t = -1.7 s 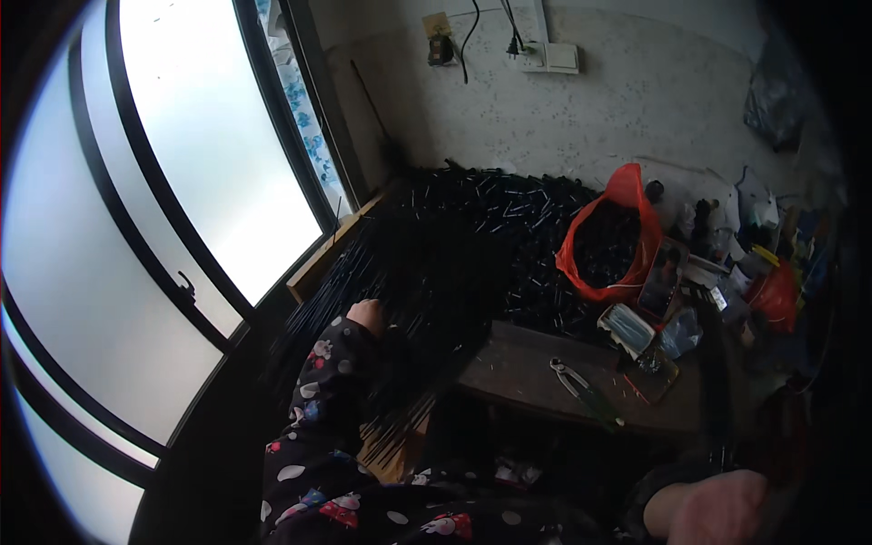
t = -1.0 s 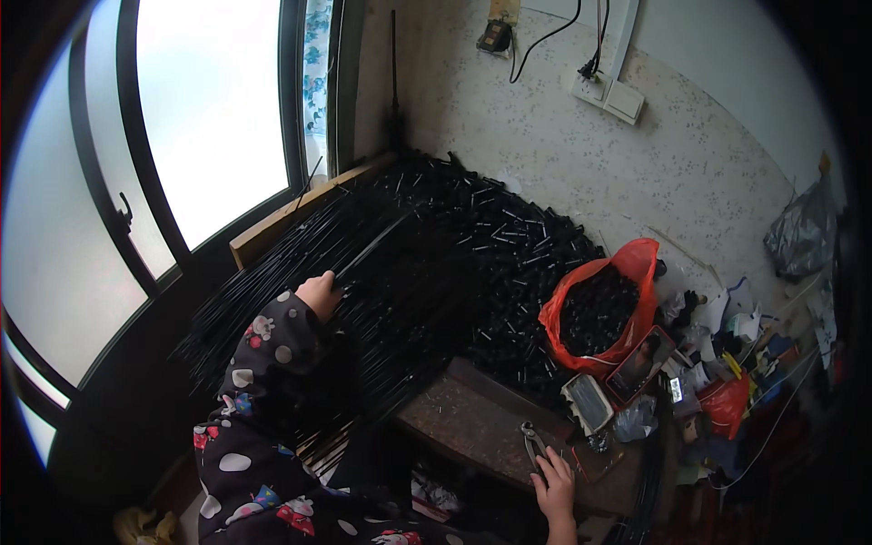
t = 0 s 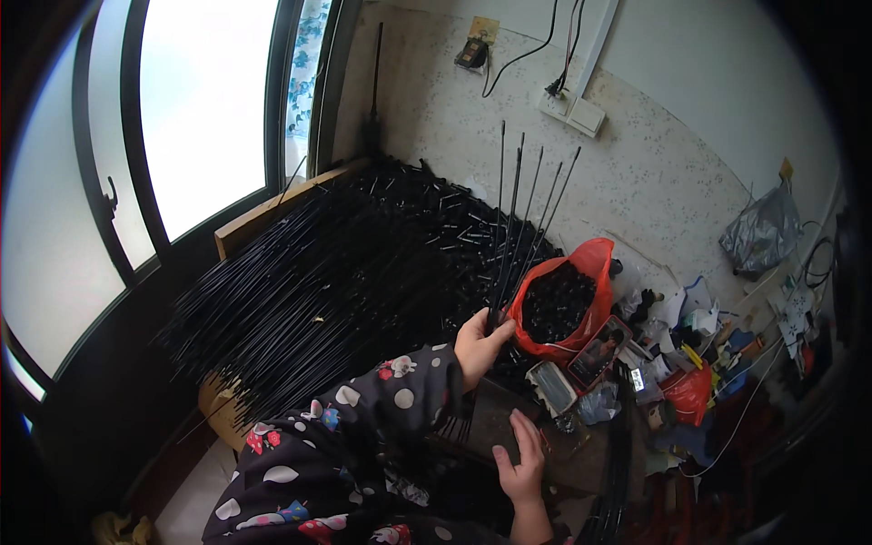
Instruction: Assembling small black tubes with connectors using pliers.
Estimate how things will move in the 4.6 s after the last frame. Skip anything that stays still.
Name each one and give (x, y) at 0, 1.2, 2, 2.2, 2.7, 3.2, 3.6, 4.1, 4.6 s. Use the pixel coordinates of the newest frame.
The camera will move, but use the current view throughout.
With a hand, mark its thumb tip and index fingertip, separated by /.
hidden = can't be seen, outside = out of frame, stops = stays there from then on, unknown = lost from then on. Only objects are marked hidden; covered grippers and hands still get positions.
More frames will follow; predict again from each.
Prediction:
bundle of thin black rods: (496, 307) (530, 377) (509, 415) (487, 437) (465, 427) (476, 418) (479, 418) (496, 410) (494, 397)
left hand: (513, 321)/(512, 320) (337, 252)/(335, 254) (505, 439)/(513, 435) (467, 471)/(479, 466) (443, 463)/(488, 441) (459, 465)/(486, 452) (466, 461)/(484, 453) (501, 453)/(514, 449) (516, 424)/(525, 418)
right hand: (495, 446)/(517, 418) (510, 434)/(506, 426) (516, 428)/(490, 419) (531, 375)/(497, 378) (549, 425)/(497, 420) (507, 424)/(482, 410) (494, 447)/(494, 420) (552, 388)/(556, 386) (552, 395)/(551, 387)

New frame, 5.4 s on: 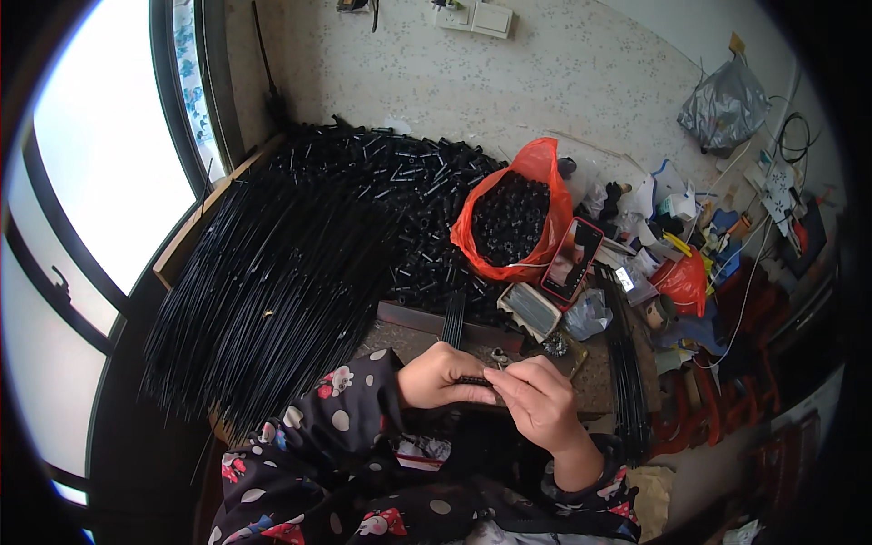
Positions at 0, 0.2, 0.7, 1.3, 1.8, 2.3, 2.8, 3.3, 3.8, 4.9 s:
bundle of thin black rods: (448, 368) (451, 367) (447, 384) (434, 380) stops
short thin metal wire: (486, 375) (473, 364) (470, 325) (463, 317) (464, 323) (455, 319) (470, 325) (458, 319) hidden hidden
left hand: (487, 399)/(492, 383) (487, 400)/(496, 385) (433, 422)/(455, 374) (426, 427)/(446, 379) unknown
right hand: (504, 386)/(494, 370) (489, 386)/(478, 366) (489, 338)/(484, 337) (484, 322)/(482, 318) (480, 327)/(477, 325) (470, 323)/(468, 321) (493, 337)/(488, 329) (476, 323)/(473, 317) (532, 315)/(535, 312) (479, 325)/(473, 324)

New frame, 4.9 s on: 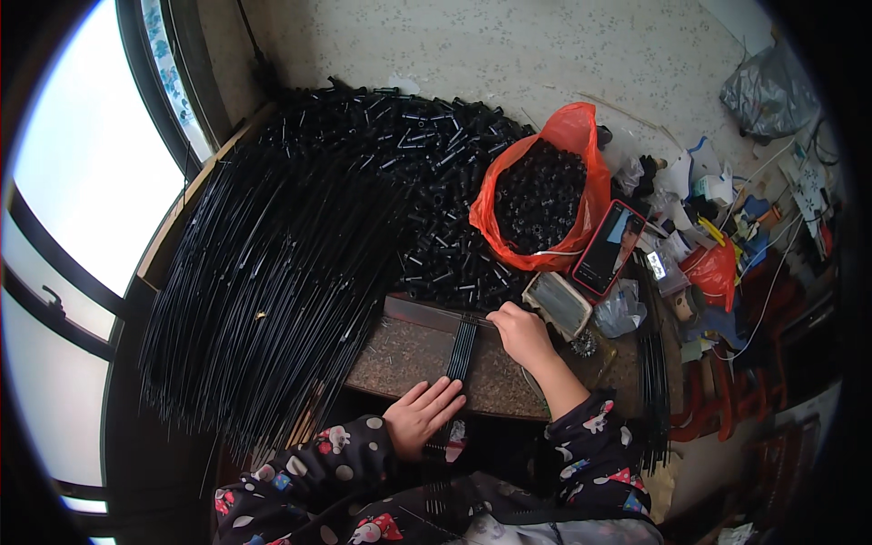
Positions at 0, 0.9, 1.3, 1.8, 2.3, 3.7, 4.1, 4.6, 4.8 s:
bundle of thin black rods: (452, 390) (454, 395) (456, 422) (466, 383) (570, 396) (472, 438) (459, 453) (472, 461) (463, 464)
short thin metal wire: hidden hidden hidden hidden hidden (481, 389) (459, 401) (473, 410) (468, 416)
short thin metal wire: (477, 320) hidden hidden hidden hidden (450, 414) hidden hidden hidden
short black plastic connector: hidden hidden hidden hidden hidden hidden hidden (427, 370) (448, 378)
left hand: (445, 450)/(462, 395) (447, 450)/(462, 395) (455, 455)/(468, 399) (463, 405)/(462, 405) (496, 459)/(536, 452) (438, 206)/(433, 191) (445, 275)/(440, 264) (437, 368)/(430, 360) (456, 366)/(459, 370)
right hand: (500, 322)/(493, 320) (484, 343)/(479, 305) (499, 482)/(473, 462) (515, 490)/(508, 437) (639, 361)/(618, 346) (486, 397)/(476, 394) (478, 407)/(470, 399) (490, 417)/(484, 413) (479, 423)/(474, 417)

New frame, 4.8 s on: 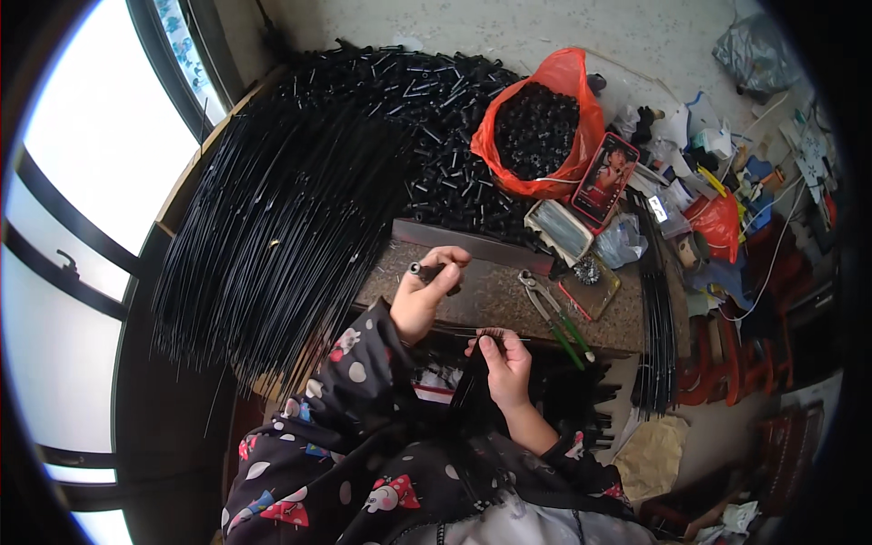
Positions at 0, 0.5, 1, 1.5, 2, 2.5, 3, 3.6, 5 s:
bundle of thin black rods: (469, 384) (468, 387) (465, 390) (461, 389) (458, 392) (453, 391) (454, 390) (456, 388) (460, 410)
short thin metal wire: (473, 332) (473, 334) (491, 338) (478, 336) (477, 334) (462, 338) (469, 338) (475, 339) hidden
short black plastic connector: (451, 286) (445, 315) (465, 331) (462, 331) (468, 327) (459, 331) (455, 343) (461, 344) hidden
black plastic tube connector: (426, 272) (415, 312) (423, 324) (417, 329) (429, 339) (425, 329) (449, 301) (466, 306) (485, 330)
left hand: (458, 272)/(462, 279) (443, 324)/(447, 314) (451, 342)/(457, 332) (454, 346)/(460, 325) (462, 342)/(462, 325) (449, 347)/(454, 337) (473, 317)/(491, 300) (468, 332)/(467, 311) (470, 379)/(476, 342)
right hand: (484, 339)/(479, 334) (485, 342)/(479, 337) (478, 345)/(485, 337) (474, 345)/(480, 337) (473, 344)/(471, 342) (469, 349)/(448, 344) (463, 350)/(459, 350) (465, 354)/(461, 354) (485, 363)/(475, 346)

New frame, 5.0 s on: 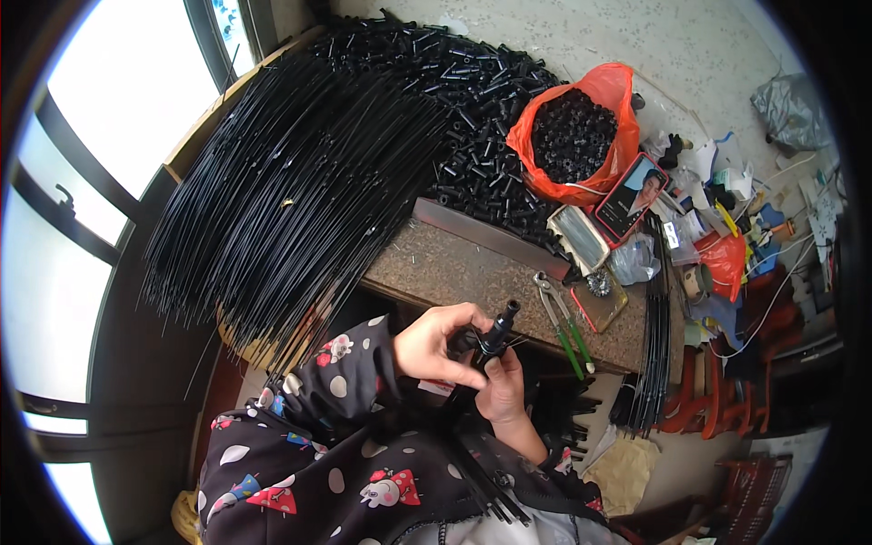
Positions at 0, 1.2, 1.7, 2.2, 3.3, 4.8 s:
green-handled pliers: (561, 323) (561, 323) (561, 323) (561, 323) (565, 322) (482, 382)
bundle of thin black rods: (461, 402) (469, 394) (456, 359) (464, 346) (434, 319) (436, 289)
black plastic tube connector: (501, 324) (476, 377) (488, 324) (482, 308) (444, 297) (445, 256)
left hand: (479, 373)/(491, 335) (462, 361)/(482, 349) (483, 363)/(485, 335) (483, 361)/(490, 324) (491, 340)/(482, 323) (488, 362)/(490, 280)
right hand: (494, 358)/(484, 339) (471, 386)/(462, 376) (476, 357)/(483, 343) (469, 348)/(486, 337) (555, 354)/(572, 331) (495, 428)/(486, 412)

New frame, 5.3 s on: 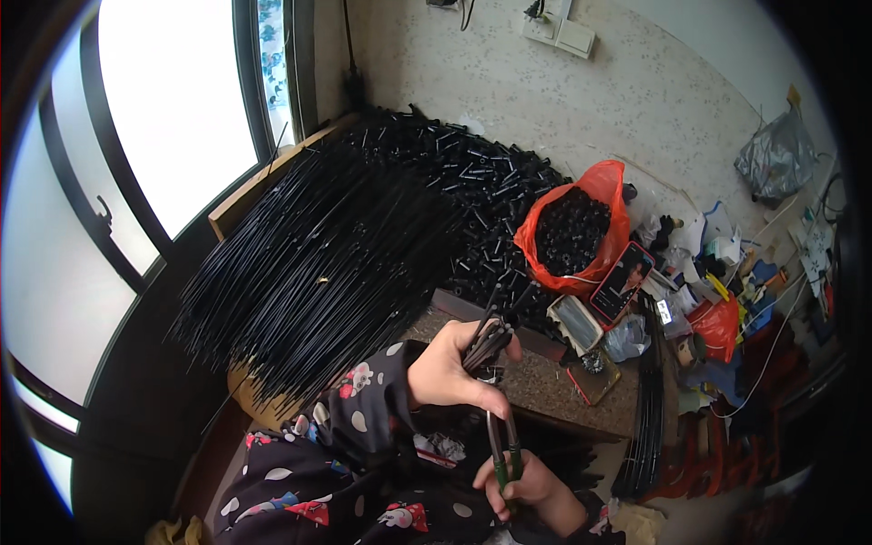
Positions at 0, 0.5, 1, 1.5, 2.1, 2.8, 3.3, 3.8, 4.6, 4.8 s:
green-handled pliers: (504, 443) (502, 431) (507, 422) (513, 411) (530, 392) (499, 417) (515, 436) (498, 436) (572, 362) (597, 345)
bundle of thin black rods: (480, 352) (475, 350) (456, 345) (459, 336) (432, 336) (420, 324) (477, 348) (472, 349) (461, 345) (480, 353)
black plastic tube connector: (499, 334) (497, 332) (470, 328) (468, 321) (446, 324) (431, 317) (497, 335) (491, 337) (468, 335) (486, 346)
left hand: (503, 417)/(510, 359) (507, 405)/(500, 361) (515, 388)/(503, 356) (484, 372)/(480, 337) (454, 370)/(457, 353) (461, 356)/(460, 337) (501, 420)/(505, 357) (509, 408)/(505, 354) (515, 383)/(502, 342) (520, 393)/(513, 353)
right hand: (492, 488)/(480, 474) (498, 462)/(482, 435) (487, 442)/(490, 434) (509, 453)/(512, 427) (559, 427)/(554, 417) (511, 447)/(509, 440) (515, 466)/(511, 459) (491, 459)/(489, 440) (551, 388)/(555, 388) (589, 367)/(600, 360)

